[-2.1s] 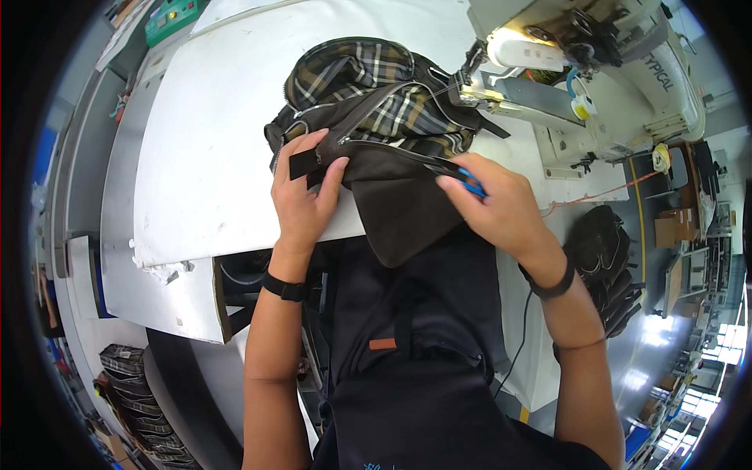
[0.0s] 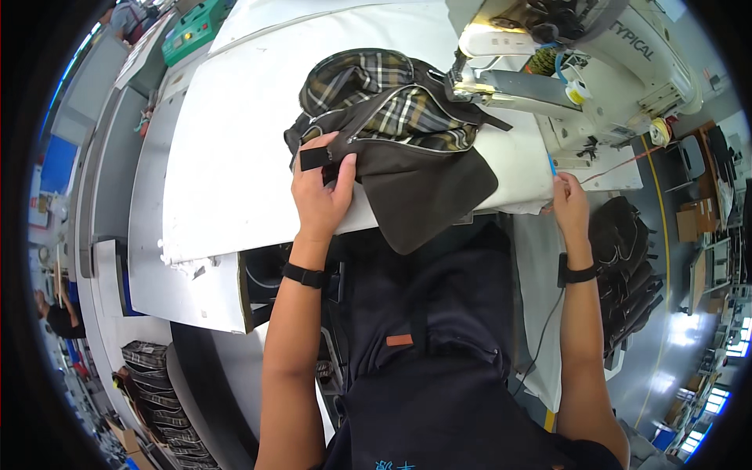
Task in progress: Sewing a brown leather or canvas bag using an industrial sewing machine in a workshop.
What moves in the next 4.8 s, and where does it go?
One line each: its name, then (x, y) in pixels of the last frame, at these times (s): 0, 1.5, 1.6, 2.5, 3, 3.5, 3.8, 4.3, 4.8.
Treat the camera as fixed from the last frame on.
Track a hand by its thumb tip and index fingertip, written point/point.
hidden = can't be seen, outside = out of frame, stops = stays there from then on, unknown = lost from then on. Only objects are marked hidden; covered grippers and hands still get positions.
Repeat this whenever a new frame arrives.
brown bag with plaid lining: (394, 139) (350, 131) (347, 133) (301, 166) (297, 169) (319, 217) (327, 228) (322, 242) (323, 243)
left hand: (351, 156)/(336, 135) (293, 148)/(302, 138) (294, 147)/(301, 137) (168, 142)/(192, 120) (164, 105)/(203, 99) (242, 84)/(273, 95) (258, 142)/(277, 121) (267, 178)/(276, 136) (273, 165)/(285, 143)
right hand: (554, 180)/(554, 178) (365, 154)/(370, 145) (366, 155)/(371, 146) (507, 175)/(519, 172) (434, 199)/(435, 166) (468, 286)/(481, 279) (463, 300)/(473, 293) (453, 315)/(465, 307) (455, 315)/(467, 309)

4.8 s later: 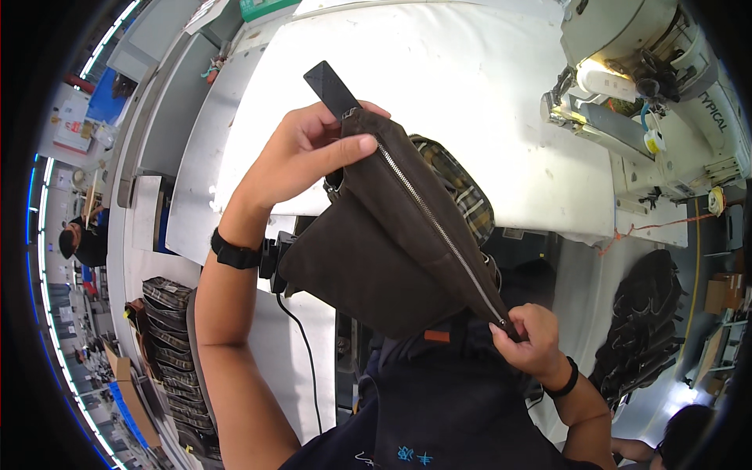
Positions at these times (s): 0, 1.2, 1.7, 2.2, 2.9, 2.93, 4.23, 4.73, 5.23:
brown bag with plaid lining: (397, 229) (401, 151) (397, 158) (382, 151) (373, 162) (371, 162) (399, 153) (387, 163) (311, 136)
left hand: (369, 141)/(383, 121) (364, 121)/(371, 60) (399, 253)/(393, 257) (331, 187)/(346, 157) (365, 246)/(370, 219) (368, 248)/(374, 225) (394, 196)/(388, 170) (346, 233)/(349, 182) (217, 152)/(231, 167)
right hand: (497, 327)/(511, 323) (505, 208)/(517, 194) (498, 239)/(511, 221) (501, 219)/(486, 183) (474, 217)/(458, 195) (474, 216)/(459, 194) (436, 190)/(435, 177) (510, 179)/(509, 160) (536, 176)/(530, 168)

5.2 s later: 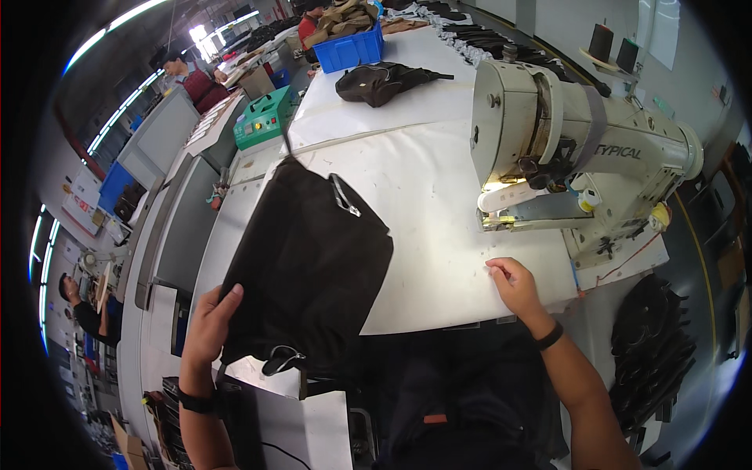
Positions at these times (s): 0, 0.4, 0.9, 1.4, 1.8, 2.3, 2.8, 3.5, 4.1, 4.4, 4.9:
brown bag with plaid lining: (308, 270) (270, 139) (358, 95) stops
brown bag with plaid lining: hidden hidden hidden hidden (657, 398) (647, 409) (660, 404) hidden (498, 386) (404, 262) (374, 247)
left hand: (239, 287)/(250, 297) (263, 99)/(254, 114) (448, 349)/(464, 345) outside outside (393, 229)/(396, 215) (481, 212)/(459, 186) (408, 194)/(406, 203) (362, 314)/(362, 301) (331, 306)/(321, 280) (397, 346)/(363, 297)
right hand: (495, 270)/(489, 265) (493, 273)/(489, 268) (493, 274)/(489, 270) (547, 352)/(546, 340) (638, 421)/(647, 410) (645, 412)/(645, 422) (644, 419)/(646, 422) unknown

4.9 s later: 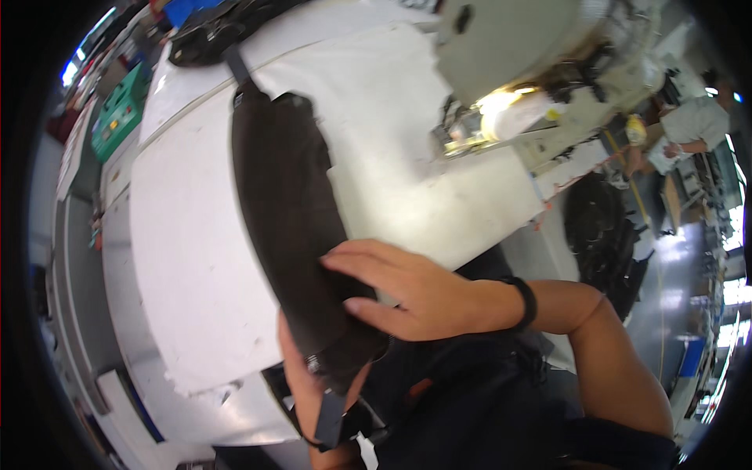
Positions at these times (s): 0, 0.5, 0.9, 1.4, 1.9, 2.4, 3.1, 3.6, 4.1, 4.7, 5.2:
brown bag with plaid lining: (300, 235) (282, 268) (331, 235) (383, 252) (360, 252) (332, 261) (323, 301) (310, 348) (367, 326) (413, 410) (468, 354)
left hand: (386, 351)/(307, 302) (317, 352)/(255, 311) (312, 364)/(259, 332) (319, 386)/(278, 352) (327, 366)/(278, 329) (315, 363)/(278, 320) (290, 426)/(260, 356) (234, 394)/(204, 361) (233, 382)/(206, 351) outside (385, 367)/(393, 340)
right hand: (355, 309)/(333, 263) (373, 336)/(343, 297) (362, 341)/(342, 287) (362, 403)/(314, 401) (356, 354)/(298, 351) (353, 323)/(338, 230) (310, 260)/(327, 236) (436, 324)/(427, 305) (458, 298)/(442, 283) (448, 336)/(451, 336) (520, 327)/(521, 323)

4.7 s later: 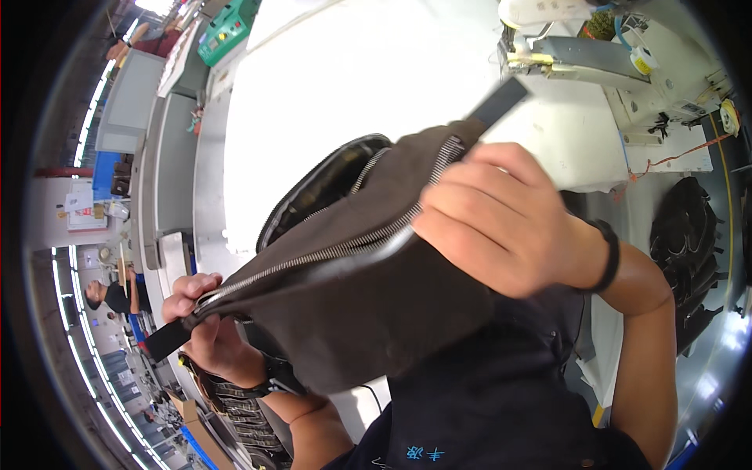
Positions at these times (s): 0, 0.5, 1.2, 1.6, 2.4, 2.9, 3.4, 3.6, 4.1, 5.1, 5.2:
brown bag with plaid lining: (358, 264) (483, 284) (487, 263) stops
left hand: (210, 319)/(186, 302) (399, 258)/(413, 231) (396, 269)/(423, 235) (400, 265)/(423, 233) (404, 249)/(412, 240) (416, 254)/(420, 238) (420, 262)/(419, 238) (424, 265)/(418, 241) (429, 263)/(416, 237) (420, 244)/(424, 224) (417, 243)/(423, 225)
right hand: (447, 226)/(441, 218) (558, 293)/(559, 285) (523, 292)/(529, 257) (494, 302)/(504, 253) (441, 263)/(429, 268) (442, 256)/(438, 265) (445, 251)/(443, 259) (444, 249)/(443, 257) (438, 252)/(428, 255) (432, 241)/(436, 255) (435, 241)/(434, 251)

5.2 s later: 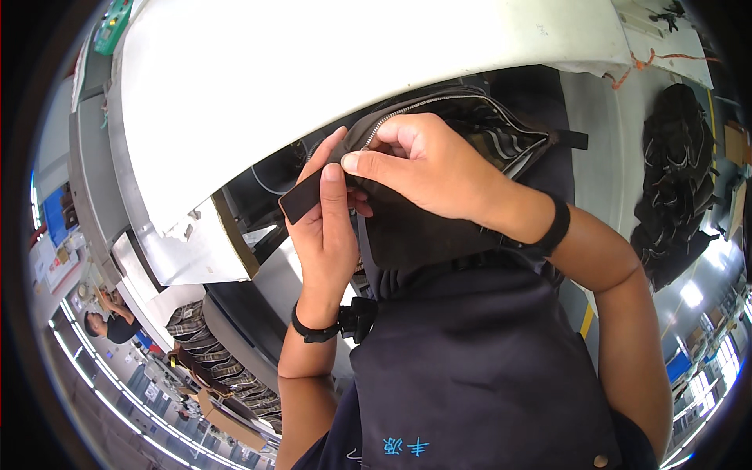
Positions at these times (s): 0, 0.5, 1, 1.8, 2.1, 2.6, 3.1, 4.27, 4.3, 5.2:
left hand: (333, 165)/(343, 136) (333, 162)/(342, 135) (336, 164)/(346, 134) (343, 159)/(352, 130) (337, 150)/(353, 129) (341, 153)/(355, 130) (363, 169)/(354, 127) (356, 177)/(340, 135) (354, 178)/(338, 135) (337, 167)/(347, 135)
right hand: (357, 157)/(362, 170) (367, 180)/(354, 166) (369, 176)/(357, 163) (369, 171)/(365, 172) (384, 169)/(369, 156) (383, 161)/(374, 160) (384, 160)/(374, 159) (364, 169)/(363, 173) (364, 169)/(363, 174) (383, 180)/(364, 164)

